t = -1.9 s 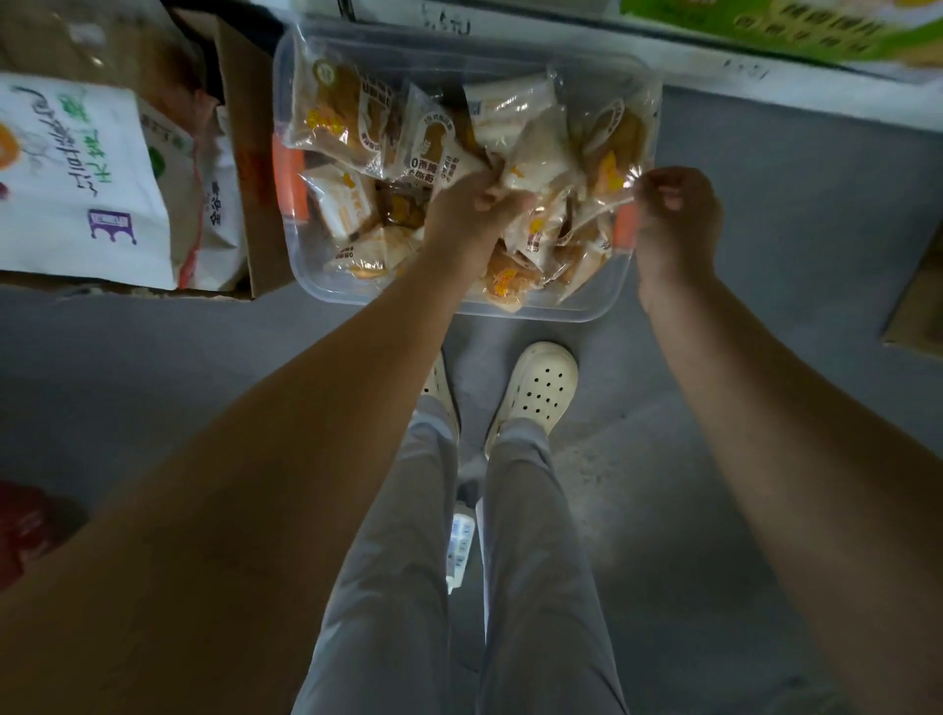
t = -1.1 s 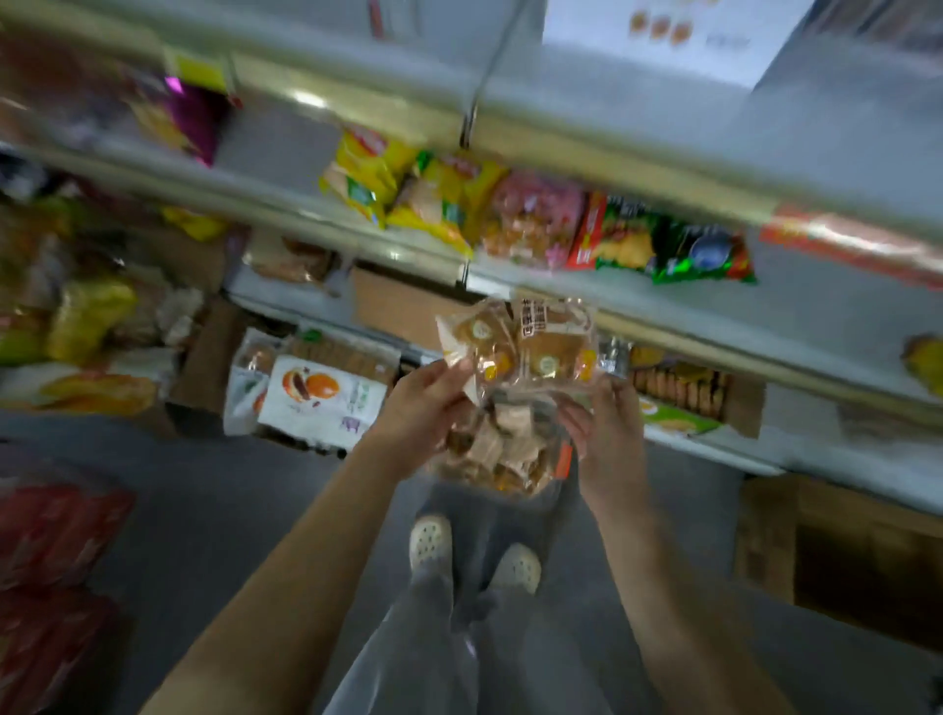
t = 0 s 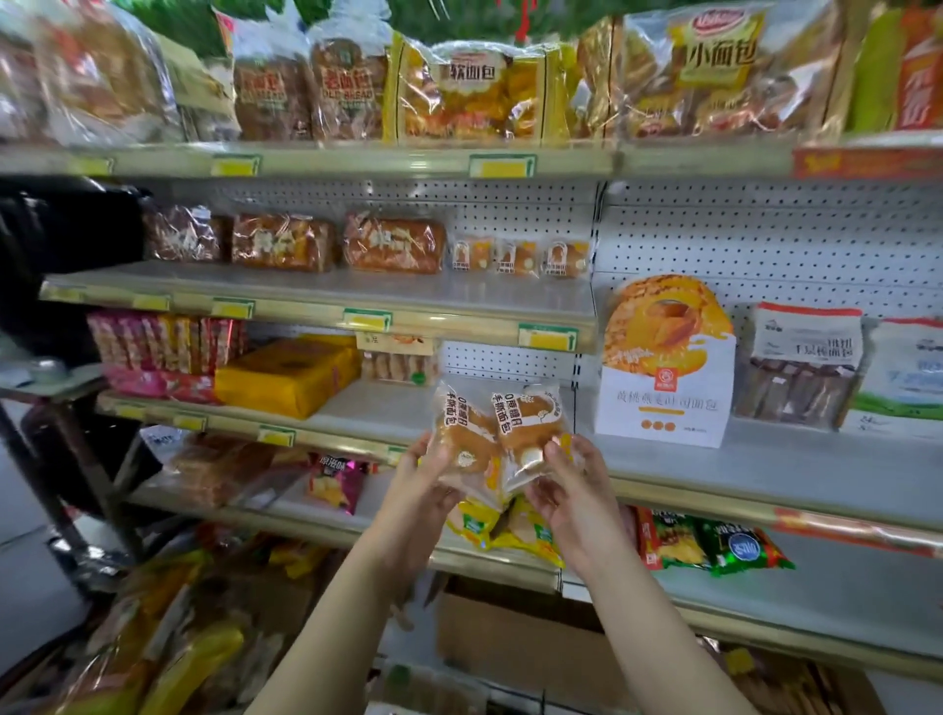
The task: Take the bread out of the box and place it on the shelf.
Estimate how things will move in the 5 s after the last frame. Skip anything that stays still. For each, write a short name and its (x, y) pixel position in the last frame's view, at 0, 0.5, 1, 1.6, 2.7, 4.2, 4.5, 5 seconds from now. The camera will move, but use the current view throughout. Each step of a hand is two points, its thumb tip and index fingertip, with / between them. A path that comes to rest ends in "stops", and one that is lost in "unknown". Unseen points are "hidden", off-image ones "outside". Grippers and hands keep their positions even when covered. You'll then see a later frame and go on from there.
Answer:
small wrapped bread bun: (469, 447) (461, 409) (429, 342) (400, 279) (461, 268) (470, 259) stops
small wrapped bread bun: (530, 432) (515, 382) (505, 327) (471, 277) (517, 273) (512, 262) stops
left hand: (456, 441)/(450, 436) (466, 388)/(460, 392) (422, 328)/(405, 330) (387, 273)/(380, 271) (453, 271)/(445, 260) (461, 254)/(442, 238) (456, 238)/(451, 230) (386, 285)/(391, 266)
right hand: (543, 448)/(555, 438) (525, 369)/(529, 367) (509, 319)/(531, 302) (465, 277)/(482, 259) (516, 272)/(535, 248) (511, 253)/(545, 239) (495, 236)/(524, 226) (454, 267)/(472, 265)

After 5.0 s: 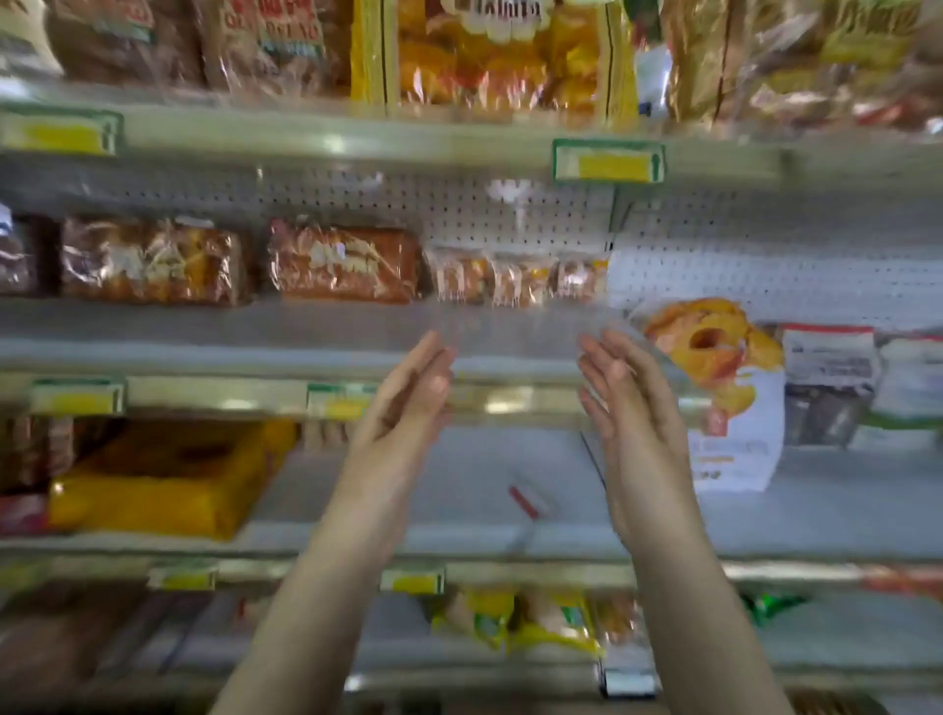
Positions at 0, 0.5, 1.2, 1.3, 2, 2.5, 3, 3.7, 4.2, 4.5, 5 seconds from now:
left hand: (446, 382)/(441, 338) (637, 702)/(586, 614) outside outside outside outside outside outside outside outside outside
right hand: (611, 356)/(600, 336) (787, 714)/(776, 627) outside outside outside outside outside outside outside outside outside

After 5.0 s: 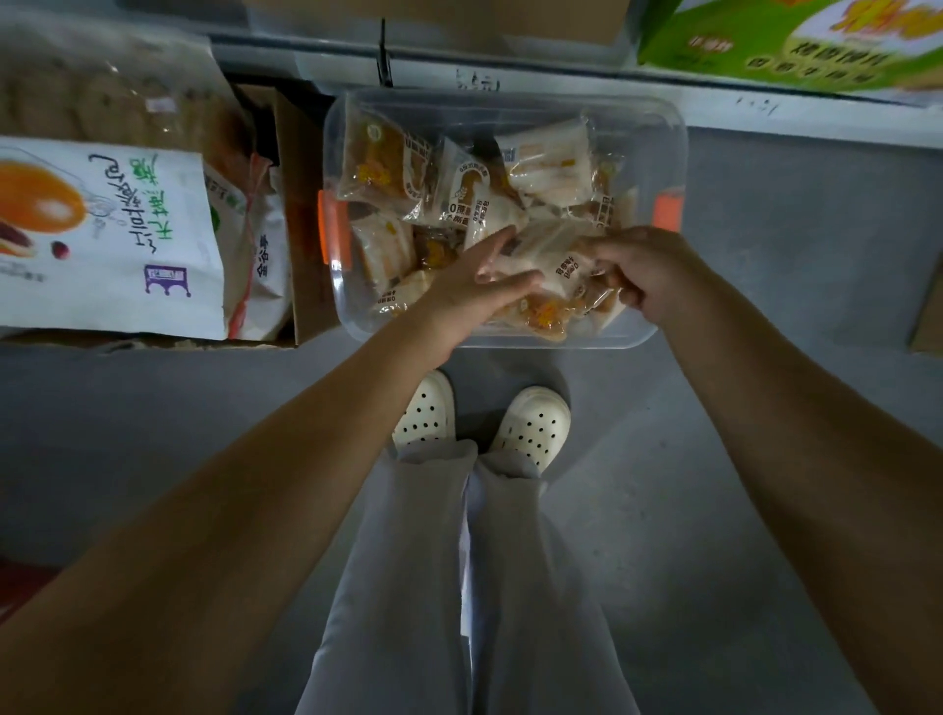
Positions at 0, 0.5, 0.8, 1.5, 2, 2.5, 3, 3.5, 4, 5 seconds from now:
small wrapped bread bun: (550, 255) (505, 260) (501, 268) (363, 276) hidden hidden hidden hidden hidden hidden
small wrapped bread bun: (545, 311) (545, 311) (561, 307) (647, 267) hidden hidden hidden hidden hidden hidden
left hand: (542, 280)/(519, 234) (491, 247)/(485, 258) (487, 254)/(479, 277) (320, 241)/(353, 293) unknown
right hand: (577, 246)/(588, 254) (593, 259)/(584, 267) (538, 307)/(567, 304) (694, 330)/(719, 315) unknown

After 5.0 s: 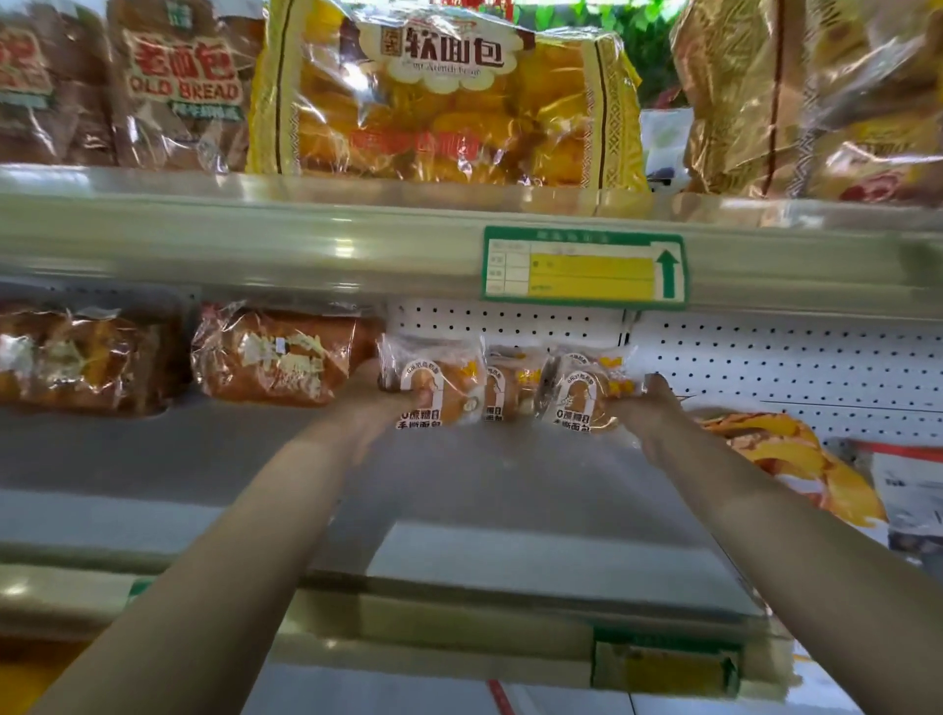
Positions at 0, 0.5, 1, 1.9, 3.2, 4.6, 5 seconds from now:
small wrapped bread bun: (511, 386) (511, 386) (505, 382) (500, 385) outside hidden hidden
small wrapped bread bun: (435, 385) (427, 397) (422, 392) (413, 387) outside hidden hidden
left hand: (436, 390)/(411, 363) (423, 413)/(409, 386) (416, 406)/(387, 384) (400, 391)/(380, 376) unknown
right hand: (594, 402)/(633, 382) (578, 401)/(634, 370) (492, 422)/(478, 371) (475, 425)/(480, 366) unknown

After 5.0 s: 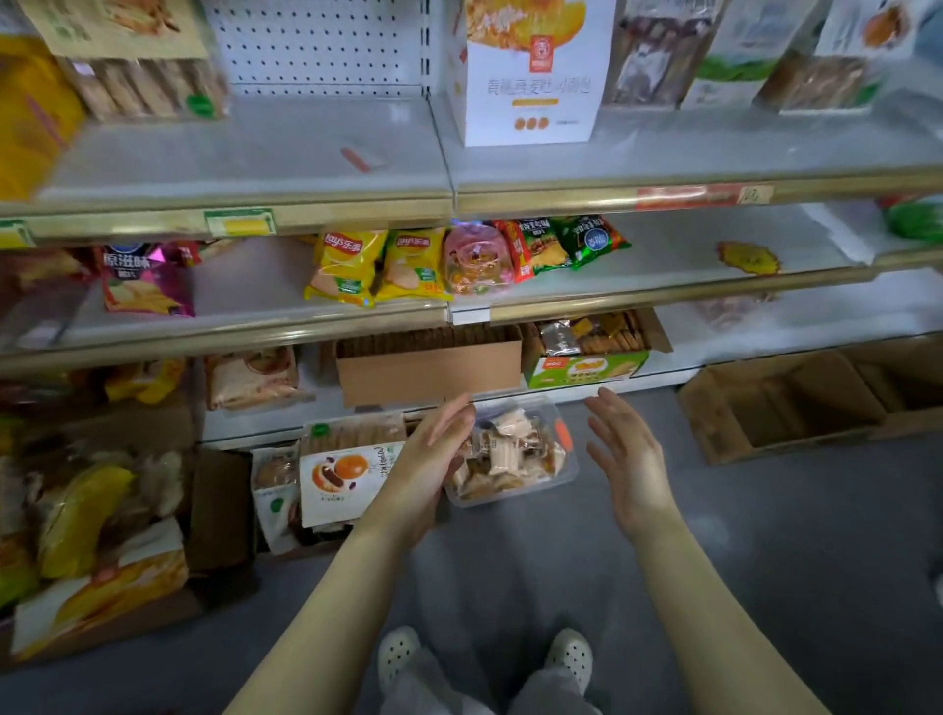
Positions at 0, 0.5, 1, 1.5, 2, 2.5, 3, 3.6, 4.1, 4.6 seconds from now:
small wrapped bread bun: hidden hidden hidden hidden (550, 450) (550, 450) (550, 450) (539, 459) (538, 451) (493, 468)
left hand: (477, 409)/(479, 387) (588, 417)/(573, 402) (521, 383)/(516, 384) (507, 385)/(505, 387) (494, 421)/(486, 422) (495, 446)/(489, 451) (506, 460)/(501, 465) (506, 459)/(500, 464) (509, 452)/(506, 461) (490, 460)/(481, 465)
right hand: (602, 405)/(596, 388) (698, 396)/(687, 383) (625, 357)/(615, 350) (590, 373)/(585, 369) (565, 397)/(561, 395) (554, 438)/(555, 435) (548, 452)/(549, 437) (535, 467)/(530, 451) (546, 446)/(542, 432) (522, 449)/(514, 434)

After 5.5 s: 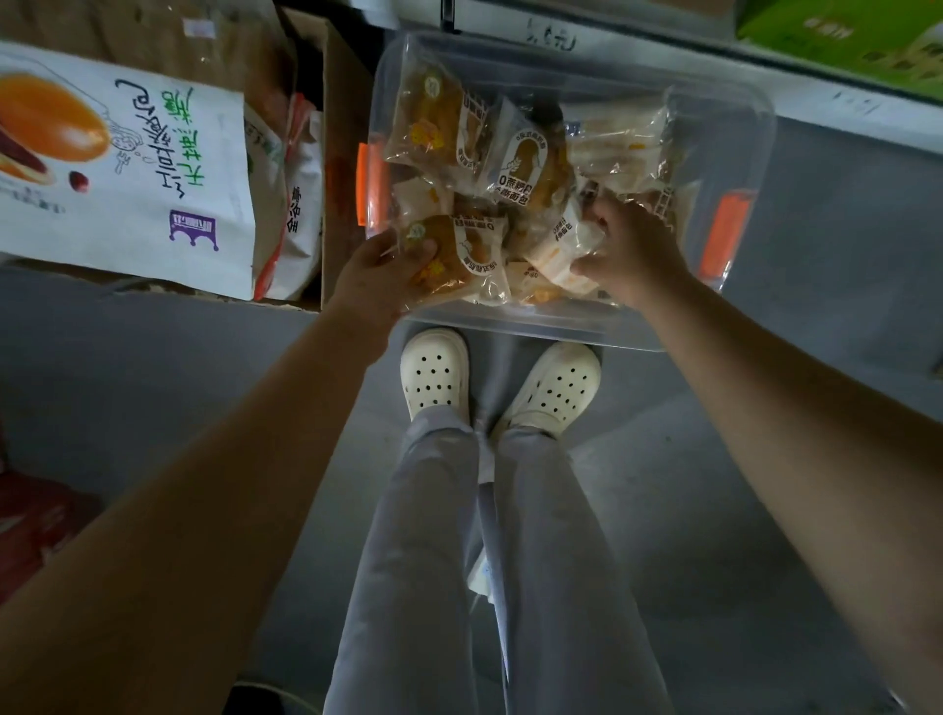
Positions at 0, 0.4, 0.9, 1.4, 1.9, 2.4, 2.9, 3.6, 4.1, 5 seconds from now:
small wrapped bread bun: (564, 243) (704, 190) hidden hidden hidden hidden hidden hidden hidden hidden
left hand: (440, 247)/(421, 238) (439, 236)/(402, 222) unknown
right hand: (568, 267)/(587, 220) (704, 207)/(746, 178) unknown

